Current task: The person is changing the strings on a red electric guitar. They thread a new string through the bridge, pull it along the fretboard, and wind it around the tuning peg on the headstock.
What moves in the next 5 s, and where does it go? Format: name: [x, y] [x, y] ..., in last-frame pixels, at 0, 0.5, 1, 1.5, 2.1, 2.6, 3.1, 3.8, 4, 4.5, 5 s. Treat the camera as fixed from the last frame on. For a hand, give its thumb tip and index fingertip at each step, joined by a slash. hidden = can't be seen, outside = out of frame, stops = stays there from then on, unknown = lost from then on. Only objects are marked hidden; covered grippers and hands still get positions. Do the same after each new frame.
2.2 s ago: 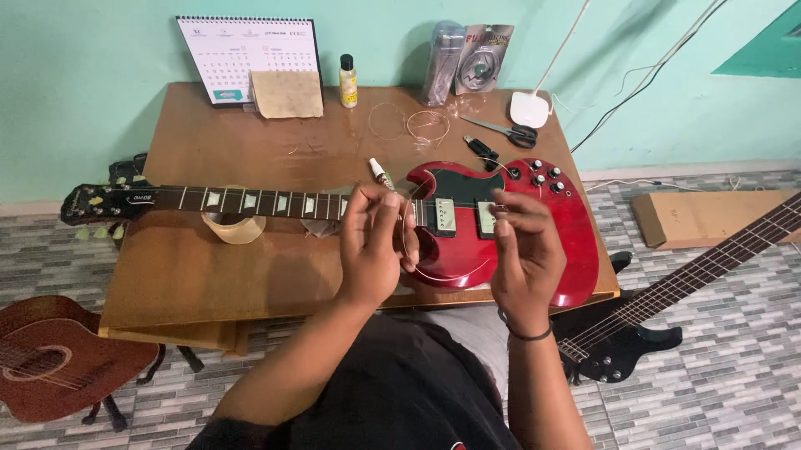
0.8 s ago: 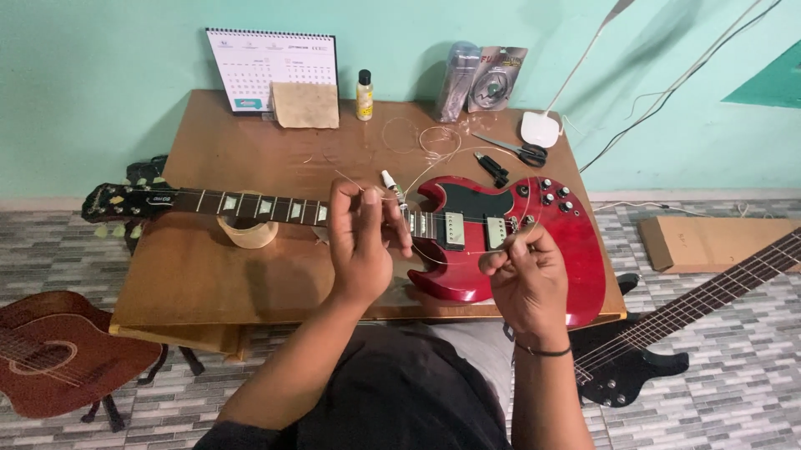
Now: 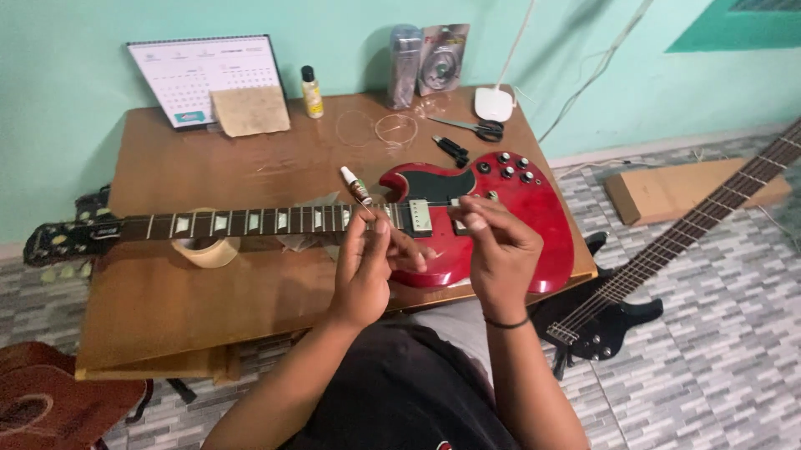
loose metal guitar string: [428, 231] [437, 242] [407, 222] [401, 220] [427, 234] [432, 238] [419, 231] [437, 211] [433, 214] [411, 228] [406, 228]
left hand: [377, 224]/[386, 224] [382, 228]/[394, 233] [326, 201]/[337, 205] [302, 202]/[315, 206] [364, 227]/[376, 231] [373, 232]/[384, 236] [341, 217]/[354, 222] [364, 247]/[367, 242] [385, 260]/[384, 250] [335, 228]/[337, 216] [379, 250]/[382, 240]
right hand: [467, 215]/[470, 216] [469, 205]/[476, 198] [483, 223]/[487, 206] [484, 226]/[483, 237] [489, 214]/[495, 219] [487, 212]/[494, 220] [491, 222]/[504, 217] [497, 216]/[486, 221] [483, 217]/[470, 221] [480, 216]/[460, 212] [444, 227]/[423, 219]

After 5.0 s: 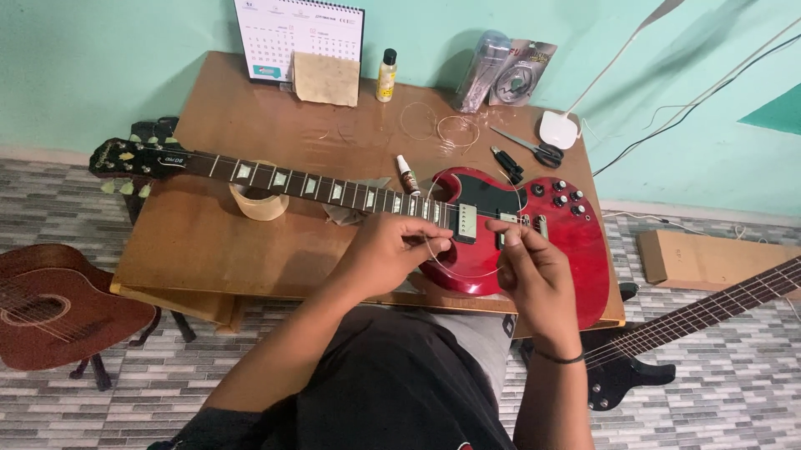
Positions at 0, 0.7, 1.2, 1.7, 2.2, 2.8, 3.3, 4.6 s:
loose metal guitar string: [473, 228] [464, 225] [469, 226] [468, 230] [457, 264] [474, 250] [472, 242] [471, 250]
left hand: [444, 242]/[447, 233] [464, 268]/[470, 247] [456, 261]/[462, 245] [420, 228]/[438, 218] [419, 228]/[427, 242] [423, 232]/[429, 249] [428, 225]/[426, 235] [420, 216]/[423, 240]
right hand: [512, 236]/[490, 224] [469, 261]/[463, 244] [459, 265]/[456, 257] [470, 246]/[468, 248] [473, 274]/[476, 283] [537, 244]/[526, 248] [537, 238]/[529, 239] [548, 234]/[534, 240]

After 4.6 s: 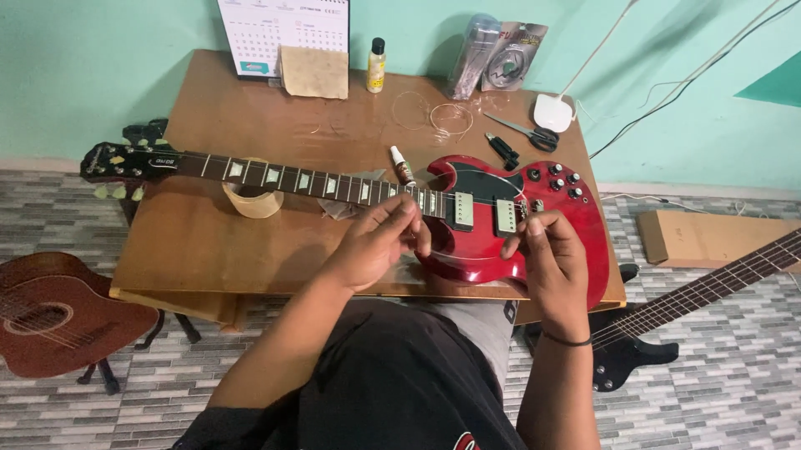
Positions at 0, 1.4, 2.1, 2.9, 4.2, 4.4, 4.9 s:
loose metal guitar string: [466, 238] [464, 229] [466, 227] [471, 227] [324, 97] [298, 106] [293, 122]
left hand: [412, 205]/[416, 230] [403, 201]/[413, 214] [414, 207]/[436, 218] [425, 238]/[436, 201] [270, 88]/[270, 91] [250, 101]/[243, 103] [253, 119]/[251, 115]
right hand: [542, 217]/[528, 224] [531, 217]/[517, 227] [535, 219]/[518, 231] [537, 220]/[517, 233] [352, 75]/[356, 72] [324, 91]/[324, 89] [323, 116]/[326, 114]

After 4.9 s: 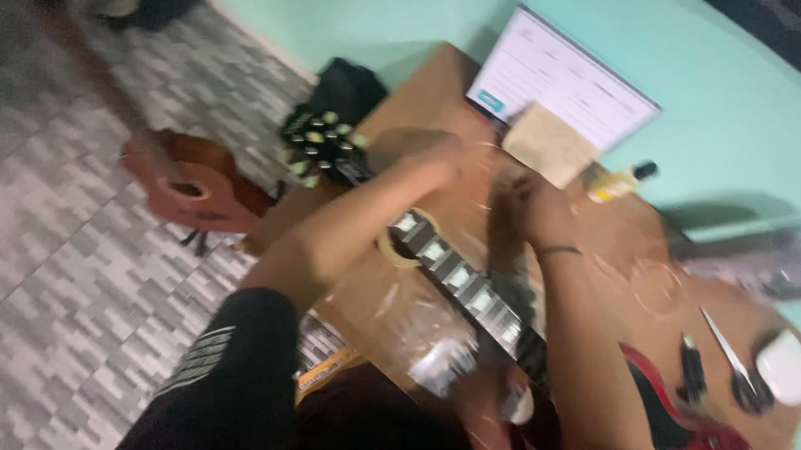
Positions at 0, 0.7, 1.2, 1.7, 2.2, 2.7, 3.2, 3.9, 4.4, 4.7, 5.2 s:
left hand: [451, 173]/[451, 160] [498, 353]/[516, 322] [512, 391]/[526, 343] [406, 272]/[409, 251] [279, 71]/[313, 100] [311, 91]/[298, 101] [320, 93]/[290, 104] [318, 91]/[290, 103] [319, 92]/[284, 100] stops
right hand: [515, 191]/[518, 187] [514, 346]/[521, 317] [542, 429]/[589, 400] [511, 379]/[528, 350] [404, 225]/[413, 224] [335, 108]/[345, 120] [343, 119]/[342, 123] [334, 109]/[346, 125] [335, 111]/[344, 122] [338, 115]/[339, 118] [336, 110]/[350, 126]

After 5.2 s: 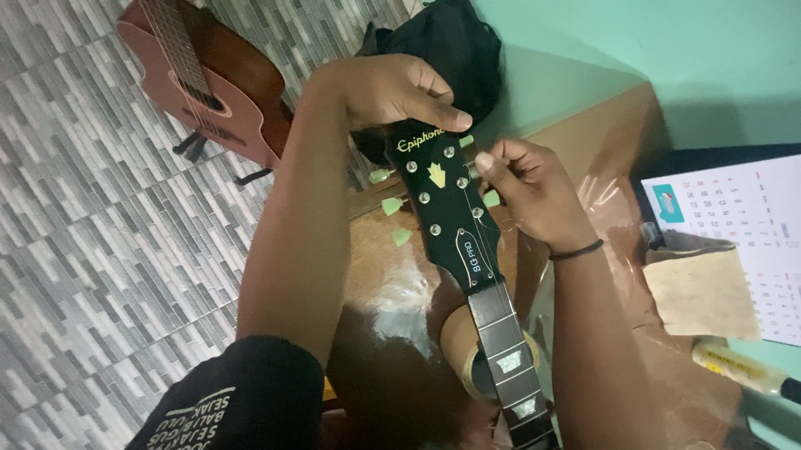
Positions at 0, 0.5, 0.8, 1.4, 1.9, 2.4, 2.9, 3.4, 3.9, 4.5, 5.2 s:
left hand: [471, 128]/[411, 108] [470, 126]/[415, 116] [473, 128]/[410, 109] [471, 127]/[410, 108] [471, 126]/[412, 109] [473, 128]/[416, 115] [468, 127]/[423, 123] [464, 126]/[449, 94] [465, 129]/[414, 125] stops
right hand: [477, 156]/[484, 183] [483, 180]/[473, 158] [482, 179]/[471, 158] [480, 172]/[471, 168] [485, 173]/[468, 160] [482, 160]/[465, 164] [483, 147]/[487, 179] unknown

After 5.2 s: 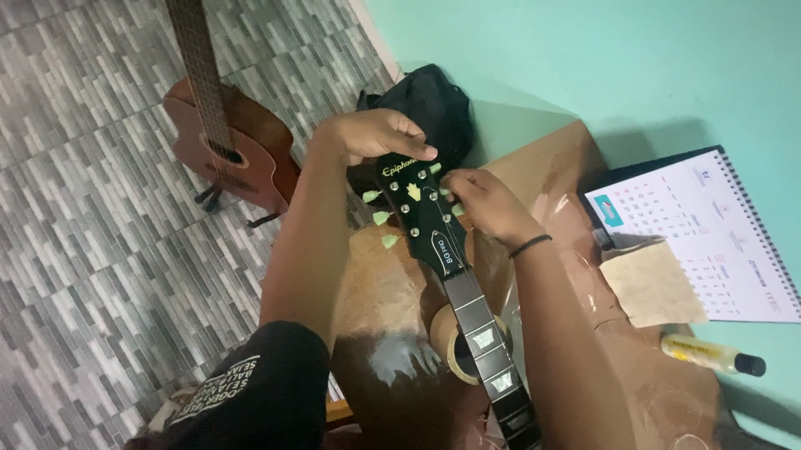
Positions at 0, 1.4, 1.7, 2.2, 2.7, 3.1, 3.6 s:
left hand: [437, 153]/[400, 152] [435, 153]/[418, 156] [435, 160]/[423, 155] [499, 345]/[509, 354] outside outside outside
right hand: [450, 178]/[445, 196] [450, 179]/[450, 202] [494, 285]/[495, 248] outside/[549, 431] outside outside outside

